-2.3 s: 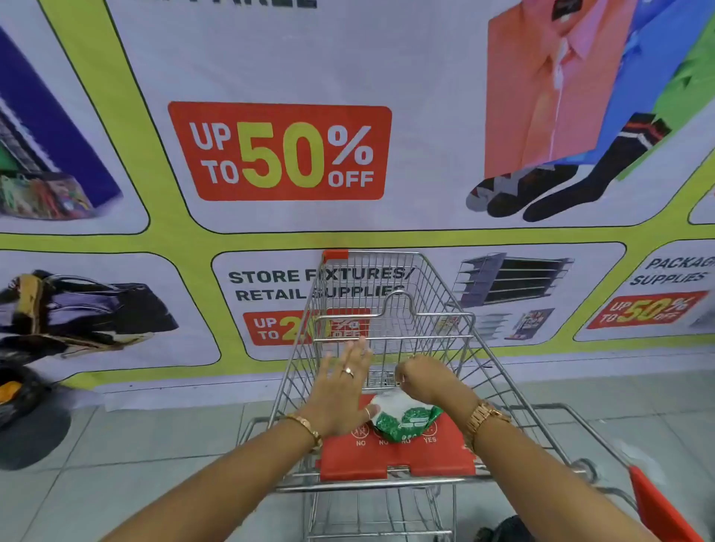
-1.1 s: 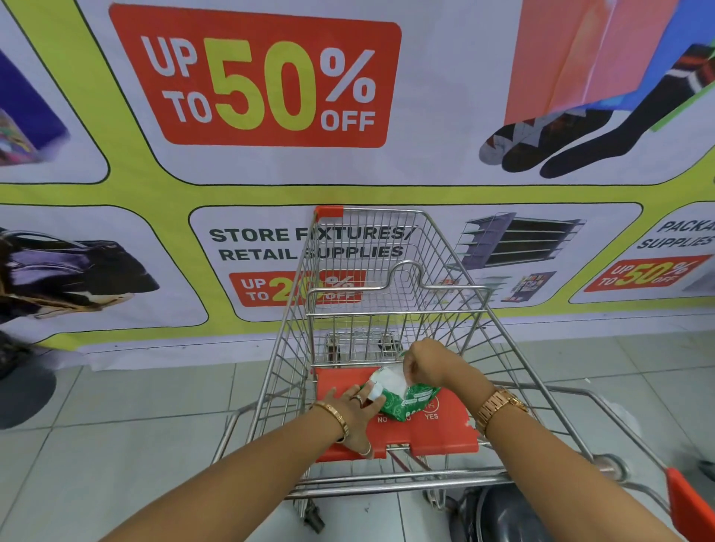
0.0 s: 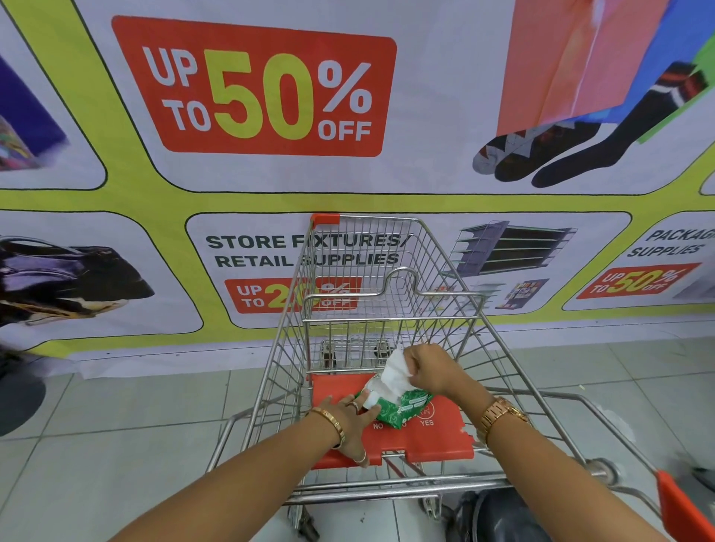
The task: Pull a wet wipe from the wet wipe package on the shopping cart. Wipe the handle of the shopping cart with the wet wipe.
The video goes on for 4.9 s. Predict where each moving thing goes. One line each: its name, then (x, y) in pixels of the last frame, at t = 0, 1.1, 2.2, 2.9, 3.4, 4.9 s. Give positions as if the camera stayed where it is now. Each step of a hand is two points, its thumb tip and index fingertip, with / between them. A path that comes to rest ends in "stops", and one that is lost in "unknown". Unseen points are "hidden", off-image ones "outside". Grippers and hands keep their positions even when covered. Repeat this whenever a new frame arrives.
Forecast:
white wet wipe: (392, 375) (395, 374) (409, 373) (441, 344) (452, 348) (480, 380)
left hand: (365, 462)/(380, 403) (365, 464)/(380, 400) (368, 450)/(377, 399) (387, 315)/(394, 319) (403, 288)/(412, 296) (345, 327)/(354, 334)
right hand: (419, 380)/(416, 375) (427, 369)/(413, 368) (424, 364)/(420, 366) (435, 323)/(436, 328) (424, 299)/(423, 306) (520, 337)/(522, 337)

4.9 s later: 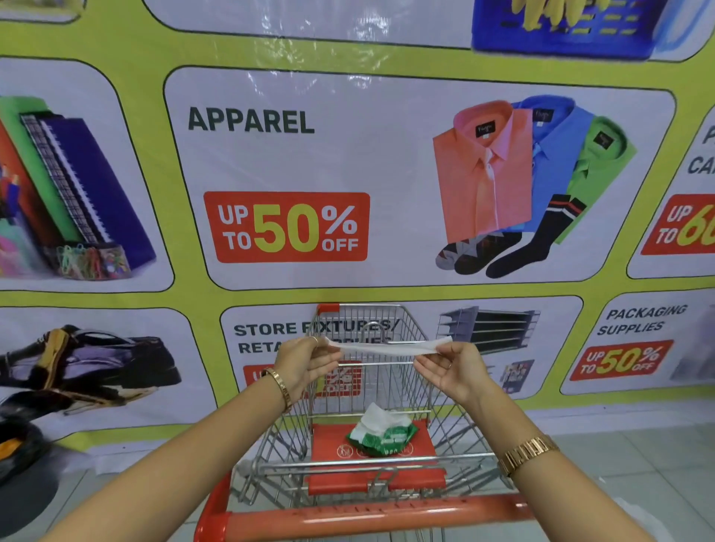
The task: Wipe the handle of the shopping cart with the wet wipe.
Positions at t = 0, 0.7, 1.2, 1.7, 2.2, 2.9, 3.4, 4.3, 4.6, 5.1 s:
white wet wipe: (385, 348) (379, 520) (368, 528) (403, 521) (438, 519) (418, 516) (409, 517) (457, 513) (427, 515) (496, 511)
left hand: (327, 343)/(331, 346) (288, 531)/(287, 541) (283, 528)/(273, 530) (267, 470)/(261, 442) (262, 468)/(258, 438) (276, 466)/(261, 434) (275, 470)/(256, 434) (284, 478)/(257, 434) (286, 479)/(260, 429) (288, 482)/(255, 430)
right hand: (435, 353)/(433, 349) (456, 507)/(469, 518) (387, 490)/(386, 475) (343, 510)/(355, 539) (375, 516)/outside (347, 502)/outside (346, 503)/(361, 538) (409, 495)/(423, 533) (369, 500)/(384, 535) (422, 494)/(430, 526)

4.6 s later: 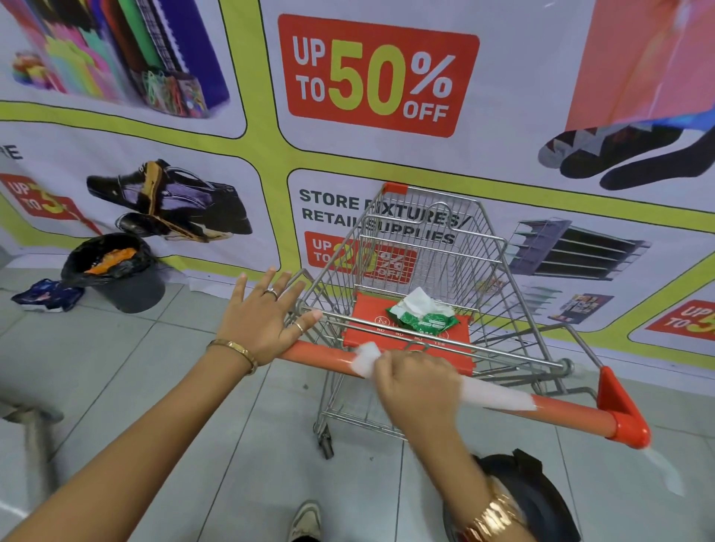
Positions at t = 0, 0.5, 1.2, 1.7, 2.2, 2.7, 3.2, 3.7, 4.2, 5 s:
white wet wipe: (447, 383) (522, 402) (473, 394) (539, 411) (582, 418) (478, 397) (521, 405) (516, 407) (394, 377) (405, 374)
left hand: (318, 314)/(304, 272) (319, 317)/(300, 272) (314, 321)/(292, 276) (313, 321)/(289, 277) (315, 323)/(292, 280) (313, 321)/(291, 279) (322, 323)/(297, 282) (311, 319)/(294, 282) (299, 301)/(296, 277) (299, 297)/(292, 276)
right hand: (394, 355)/(401, 386) (448, 366)/(447, 394) (416, 362)/(416, 390) (467, 376)/(462, 402) (533, 382)/(522, 404) (439, 362)/(438, 383) (472, 367)/(467, 391) (466, 367)/(460, 394) (330, 349)/(339, 381) (398, 401)/(395, 382)

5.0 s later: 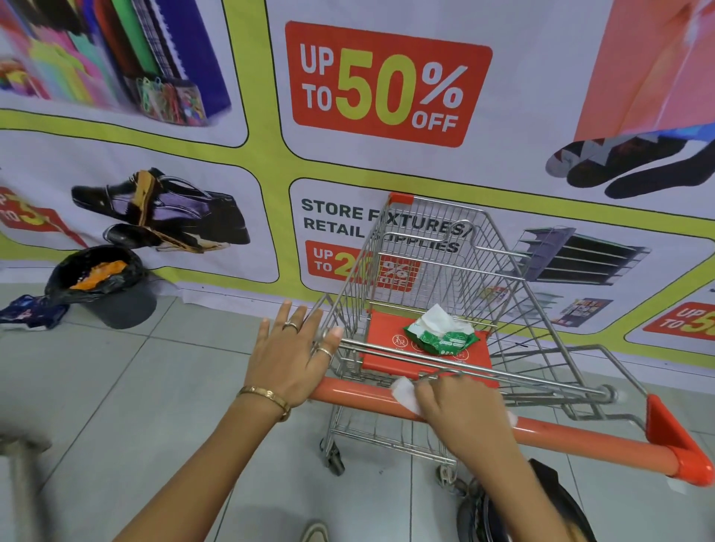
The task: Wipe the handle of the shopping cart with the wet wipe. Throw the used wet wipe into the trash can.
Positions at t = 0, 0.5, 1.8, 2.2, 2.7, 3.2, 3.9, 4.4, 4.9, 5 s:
white wet wipe: (449, 405) (434, 398) (586, 426) (539, 415) (469, 350) outside outside outside outside outside
left hand: (336, 327)/(321, 301) (322, 315)/(308, 292) (327, 322)/(309, 293) (331, 325)/(314, 295) (396, 273)/(403, 287) (602, 348)/(606, 349) outside outside (624, 529)/(615, 527) (606, 522)/(588, 515)
right hand: (442, 433)/(440, 414) (430, 375)/(441, 413) (567, 403)/(556, 420) (517, 394)/(507, 410) (515, 315)/(465, 305) outside outside outside outside outside

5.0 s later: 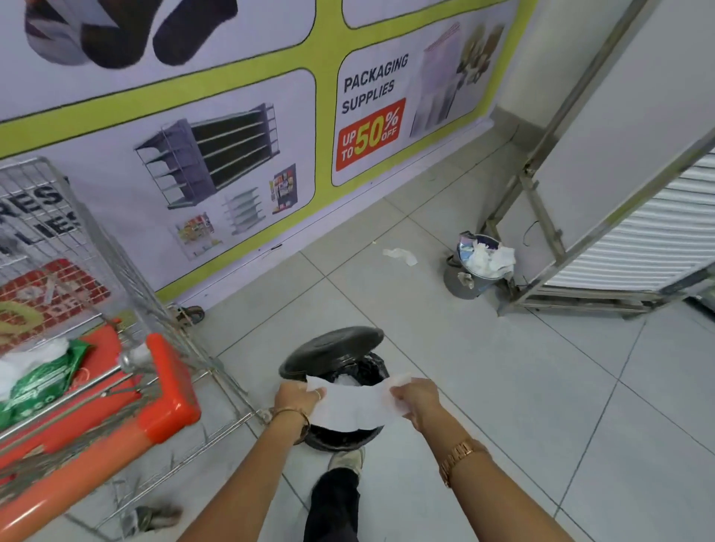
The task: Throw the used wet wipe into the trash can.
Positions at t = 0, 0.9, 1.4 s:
white wet wipe: (356, 405) (341, 386) (342, 464)
left hand: (322, 390)/(314, 394) (322, 391)/(315, 384) (340, 363)/(333, 344)
right hand: (391, 395)/(400, 389) (381, 375)/(377, 376) (412, 355)/(405, 358)

